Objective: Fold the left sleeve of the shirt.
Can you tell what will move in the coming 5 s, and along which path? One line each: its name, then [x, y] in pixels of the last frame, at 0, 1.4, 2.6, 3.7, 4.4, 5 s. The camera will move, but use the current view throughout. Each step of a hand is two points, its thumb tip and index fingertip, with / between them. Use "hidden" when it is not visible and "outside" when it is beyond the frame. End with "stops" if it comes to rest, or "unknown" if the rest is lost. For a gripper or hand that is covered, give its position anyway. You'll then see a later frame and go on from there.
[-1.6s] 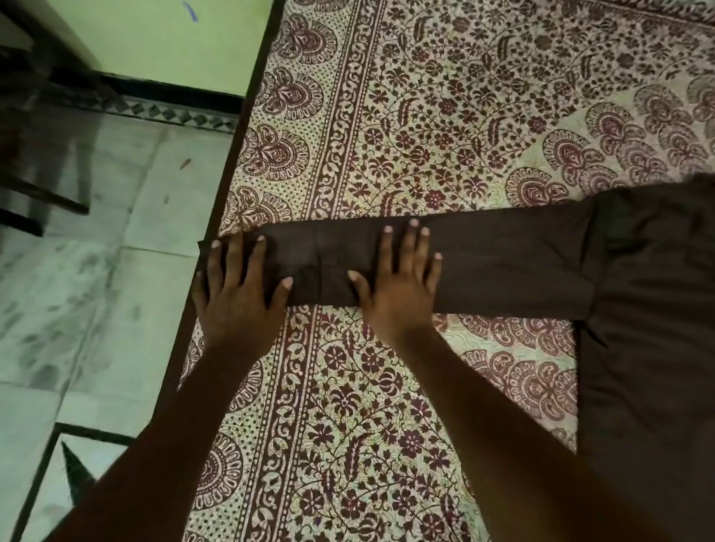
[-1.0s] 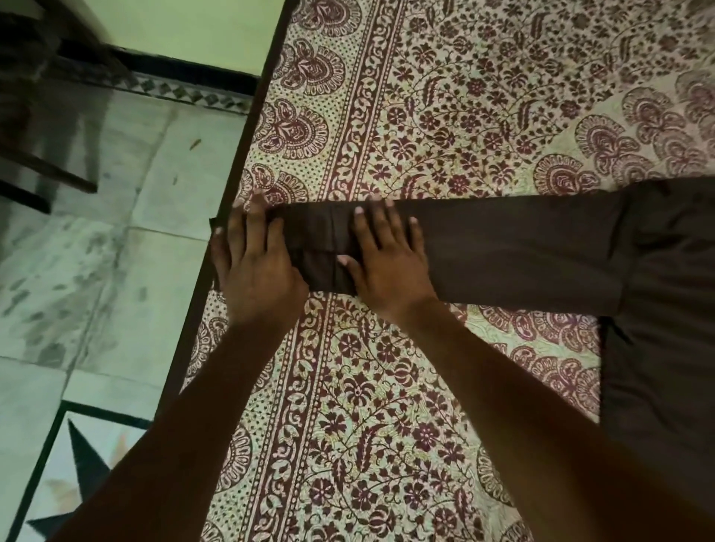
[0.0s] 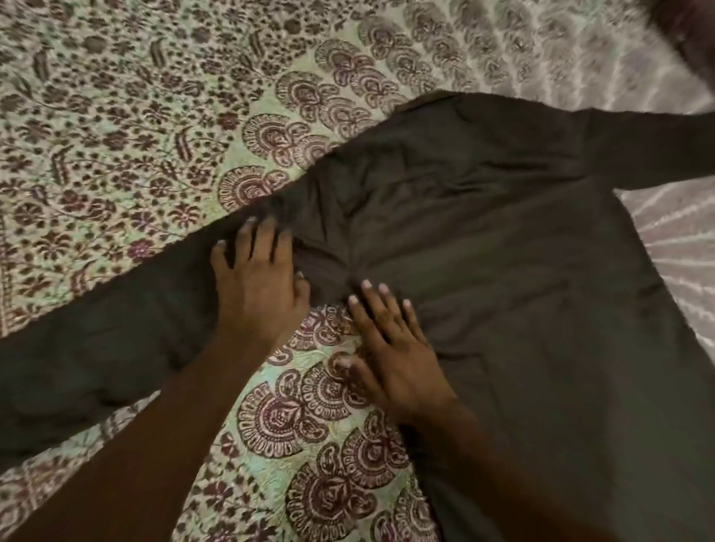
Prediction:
left hand: [298, 274]/[284, 230] [505, 273]/[480, 230] [540, 514]/[501, 451] outside outside [218, 534]/[171, 510]
right hand: [348, 349]/[357, 295] [521, 237]/[533, 203] outside/[598, 509] outside [612, 525]/[608, 466] [333, 494]/[307, 444]

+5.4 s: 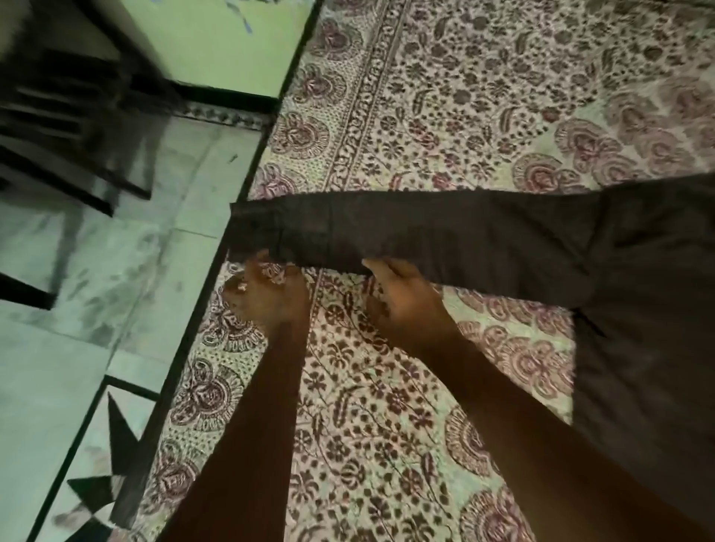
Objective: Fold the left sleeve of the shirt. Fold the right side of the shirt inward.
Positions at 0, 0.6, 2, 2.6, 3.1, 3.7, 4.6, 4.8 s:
dark brown long-sleeved shirt: [654, 335] [633, 313] outside outside outside outside outside outside
left hand: [290, 260]/[264, 254] [390, 289]/[399, 264] outside outside outside outside/[714, 458] outside outside
right hand: [369, 294]/[370, 260] [385, 216]/[418, 227] outside outside outside outside/[696, 293] outside outside

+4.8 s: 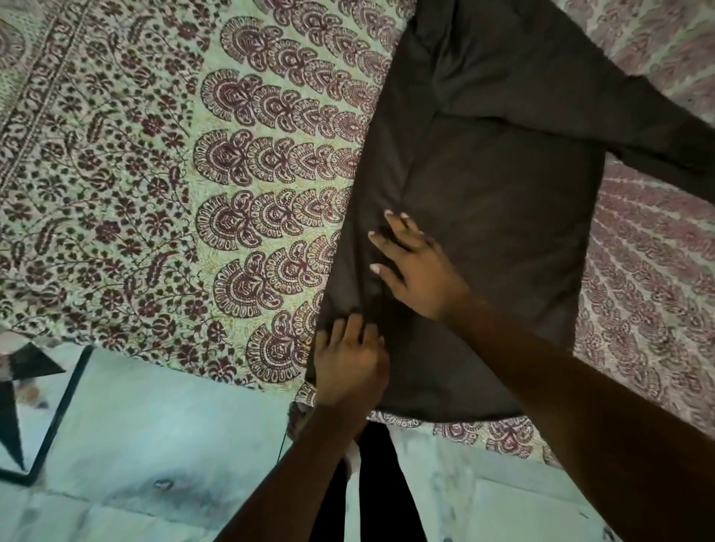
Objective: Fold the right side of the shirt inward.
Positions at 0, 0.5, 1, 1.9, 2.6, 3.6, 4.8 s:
left hand: [374, 341]/[367, 338] [357, 354]/[348, 306] [325, 270]/[318, 236] [379, 214]/[360, 178] [358, 318]/[331, 276] [369, 385]/[353, 339] [405, 201]/[392, 150]
right hand: [376, 266]/[374, 236] [404, 342]/[386, 309] [349, 324]/[339, 279] [409, 211]/[394, 183] [387, 309]/[354, 261] [379, 281]/[361, 244] [428, 22]/[430, 6]

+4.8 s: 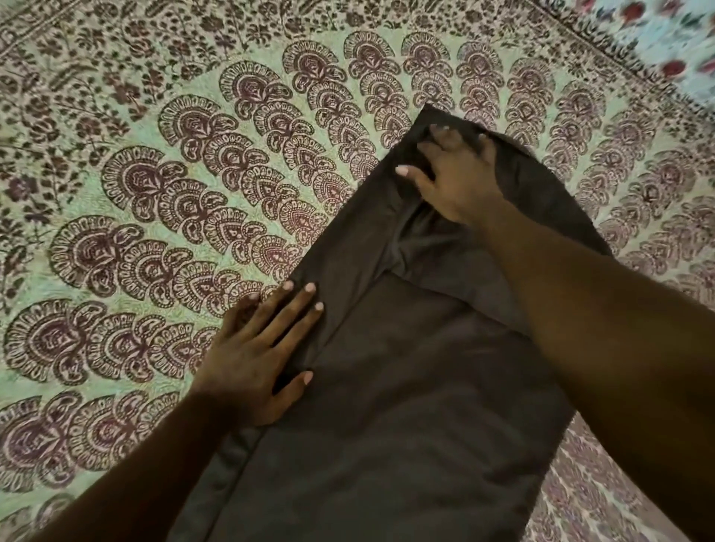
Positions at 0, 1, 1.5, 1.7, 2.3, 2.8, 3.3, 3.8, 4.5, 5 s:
dark brown long-sleeved shirt: [413, 358] [413, 358] [413, 358] [413, 358] [413, 358] [410, 357] [427, 438] [387, 457] [396, 415] [408, 379]
left hand: [307, 372]/[312, 301] [305, 370]/[311, 302] [302, 385]/[306, 317] [276, 440]/[278, 363] [517, 381]/[530, 329] [525, 382]/[534, 327] [463, 308]/[479, 331] [243, 508]/[279, 461] outside/[218, 469] outside/[190, 497]
right hand: [406, 165]/[419, 145] [383, 199]/[402, 166] [451, 299]/[460, 254] [516, 343]/[528, 300] [676, 391]/[693, 399] [710, 413]/outside [533, 427]/[569, 464] outside outside [276, 481]/[295, 406]

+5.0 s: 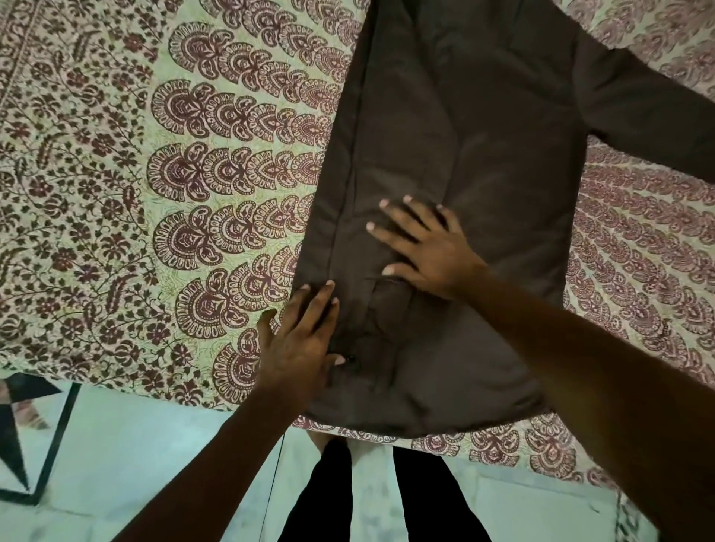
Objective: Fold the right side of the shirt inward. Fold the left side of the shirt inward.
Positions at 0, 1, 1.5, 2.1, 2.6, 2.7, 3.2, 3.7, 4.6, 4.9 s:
dark brown long-sleeved shirt: [447, 207] [447, 207] [447, 207] [447, 207] [447, 207] [447, 207] [447, 207] [447, 207] [485, 151] [444, 172]
left hand: [339, 368]/[329, 307] [381, 209]/[368, 159] [378, 211]/[365, 159] [378, 211]/[365, 158] [380, 314]/[383, 257] [371, 345]/[376, 286] [429, 277]/[420, 242] [662, 193]/[666, 150] outside [672, 93]/outside
right hand: [384, 268]/[375, 225] [396, 140]/[380, 106] [383, 62]/[377, 18] [402, 146]/[387, 98] [386, 169]/[382, 131] [386, 169]/[382, 130] [471, 169]/[477, 154] outside outside [692, 154]/outside

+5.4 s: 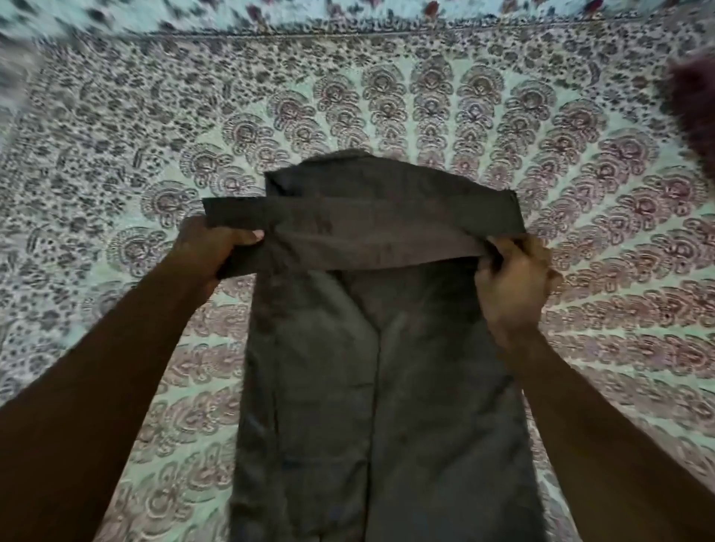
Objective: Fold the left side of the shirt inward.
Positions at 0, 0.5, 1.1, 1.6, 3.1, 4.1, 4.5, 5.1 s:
dark brown long-sleeved shirt: [385, 358] [385, 342] [375, 354] [371, 356] [358, 397] [352, 407] [348, 386] [348, 386]
left hand: [264, 240]/[261, 221] [170, 217]/[153, 208] [324, 296]/[334, 260] [341, 291]/[334, 252] [504, 482]/[497, 451] outside outside outside
right hand: [488, 262]/[489, 242] [422, 257]/[428, 251] [384, 272]/[390, 262] [425, 304]/[432, 285] [501, 530]/[499, 515] outside [479, 514]/[466, 458] [454, 459]/[427, 419]

